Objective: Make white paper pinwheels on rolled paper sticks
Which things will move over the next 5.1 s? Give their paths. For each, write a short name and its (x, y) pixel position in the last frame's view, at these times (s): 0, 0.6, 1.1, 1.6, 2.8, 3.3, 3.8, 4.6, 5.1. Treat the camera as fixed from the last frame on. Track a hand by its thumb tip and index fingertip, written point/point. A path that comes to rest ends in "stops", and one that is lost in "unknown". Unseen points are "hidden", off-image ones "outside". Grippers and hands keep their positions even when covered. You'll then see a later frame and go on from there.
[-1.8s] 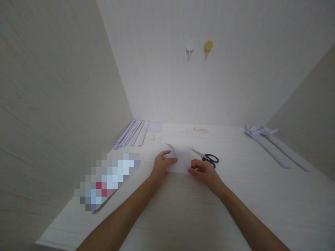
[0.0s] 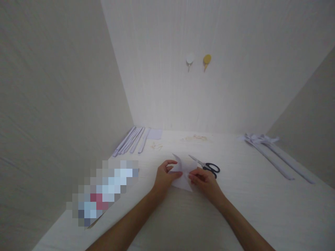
white paper pinwheel head: (185, 174) (187, 175) (187, 177) (187, 188) (187, 195) (183, 160) (184, 161) (181, 160) (181, 160)
left hand: (183, 173)/(177, 164) (187, 176)/(180, 166) (187, 178)/(182, 169) (186, 183)/(183, 166) (183, 191)/(186, 174) (179, 159)/(173, 151) (181, 159)/(174, 152) (176, 157)/(170, 150) (178, 158)/(172, 151)
right hand: (188, 176)/(189, 180) (188, 175)/(189, 181) (188, 176)/(195, 174) (190, 185)/(192, 164) (189, 188)/(190, 164) (192, 167)/(190, 170) (189, 167)/(191, 175) (189, 172)/(190, 172) (189, 171)/(191, 173)

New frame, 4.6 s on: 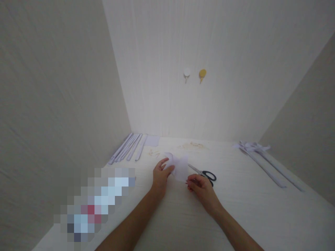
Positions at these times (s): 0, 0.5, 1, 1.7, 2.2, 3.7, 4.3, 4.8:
white paper pinwheel head: (178, 168) (179, 168) (179, 168) (182, 172) (185, 173) stops
left hand: (174, 165)/(168, 158) (175, 167)/(170, 159) (175, 166)/(169, 158) (178, 171)/(173, 162) (185, 176)/(179, 166) (186, 178)/(182, 166) stops

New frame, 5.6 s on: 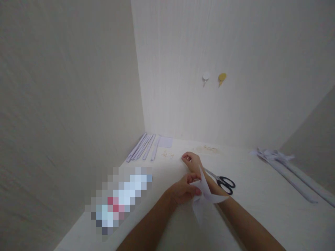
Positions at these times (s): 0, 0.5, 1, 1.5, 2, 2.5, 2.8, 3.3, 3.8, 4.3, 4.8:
white paper pinwheel head: (205, 195) (203, 192) (203, 190) (200, 185) (202, 176) (205, 184) stops
wooden toothpick: hidden (170, 157) (177, 151) (194, 163) (223, 182) (212, 190) (209, 191) stops
left hand: (202, 196)/(203, 181) (200, 191)/(202, 178) (200, 190)/(202, 177) (199, 186)/(201, 174) (201, 177)/(194, 170) (205, 186)/(196, 178) (205, 187)/(198, 180) (205, 188)/(198, 180) (205, 188)/(199, 179) stops
right hand: (183, 158)/(183, 159) (173, 156)/(172, 157) (178, 152)/(177, 152) (197, 166)/(199, 165) (224, 182)/(225, 184) (215, 191)/(213, 189) (212, 192)/(212, 196) stops

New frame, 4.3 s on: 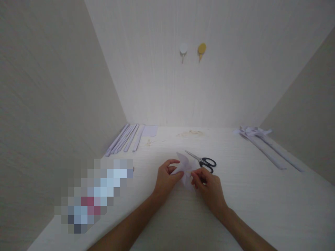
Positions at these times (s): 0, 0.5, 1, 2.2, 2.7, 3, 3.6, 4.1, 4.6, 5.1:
right hand: (193, 173)/(194, 180) (193, 173)/(194, 179) (193, 174)/(193, 180) (192, 176)/(189, 181) (191, 176)/(189, 181) (191, 176)/(189, 180) (189, 177)/(188, 179) (189, 177)/(188, 183) (190, 177)/(191, 181) (188, 182)/(188, 187)

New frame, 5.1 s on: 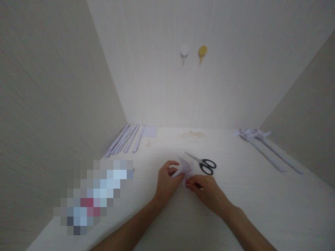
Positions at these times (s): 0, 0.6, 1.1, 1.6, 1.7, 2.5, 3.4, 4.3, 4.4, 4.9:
wooden toothpick: (186, 181) (187, 179) (188, 176) (189, 174) (189, 174) (189, 175) (205, 166) (198, 185) (197, 185) hidden
right hand: (189, 184)/(188, 189) (190, 181)/(188, 186) (191, 178)/(190, 182) (191, 176)/(190, 181) (191, 176)/(190, 181) (192, 176)/(191, 181) (205, 166)/(204, 165) (193, 176)/(187, 174) (193, 176)/(187, 173) (192, 183)/(182, 170)

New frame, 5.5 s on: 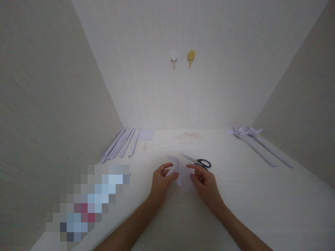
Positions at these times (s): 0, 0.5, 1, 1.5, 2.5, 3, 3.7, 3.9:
white paper pinwheel head: (181, 172) (182, 172) (182, 172) (183, 172) (183, 172) (177, 169) (181, 155) (180, 159)
wooden toothpick: hidden hidden hidden hidden hidden (194, 176) (196, 155) (190, 168)
left hand: (178, 172)/(173, 164) (179, 171)/(173, 164) (181, 174)/(175, 166) (181, 175)/(177, 167) (182, 174)/(176, 165) (175, 168)/(168, 162) (181, 156)/(174, 152) (181, 162)/(175, 158)
right hand: (192, 174)/(186, 167) (188, 175)/(188, 180) (183, 175)/(183, 170) (184, 174)/(183, 173) (182, 173)/(182, 171) (194, 165)/(188, 169) (192, 151)/(194, 149) (188, 163)/(188, 164)

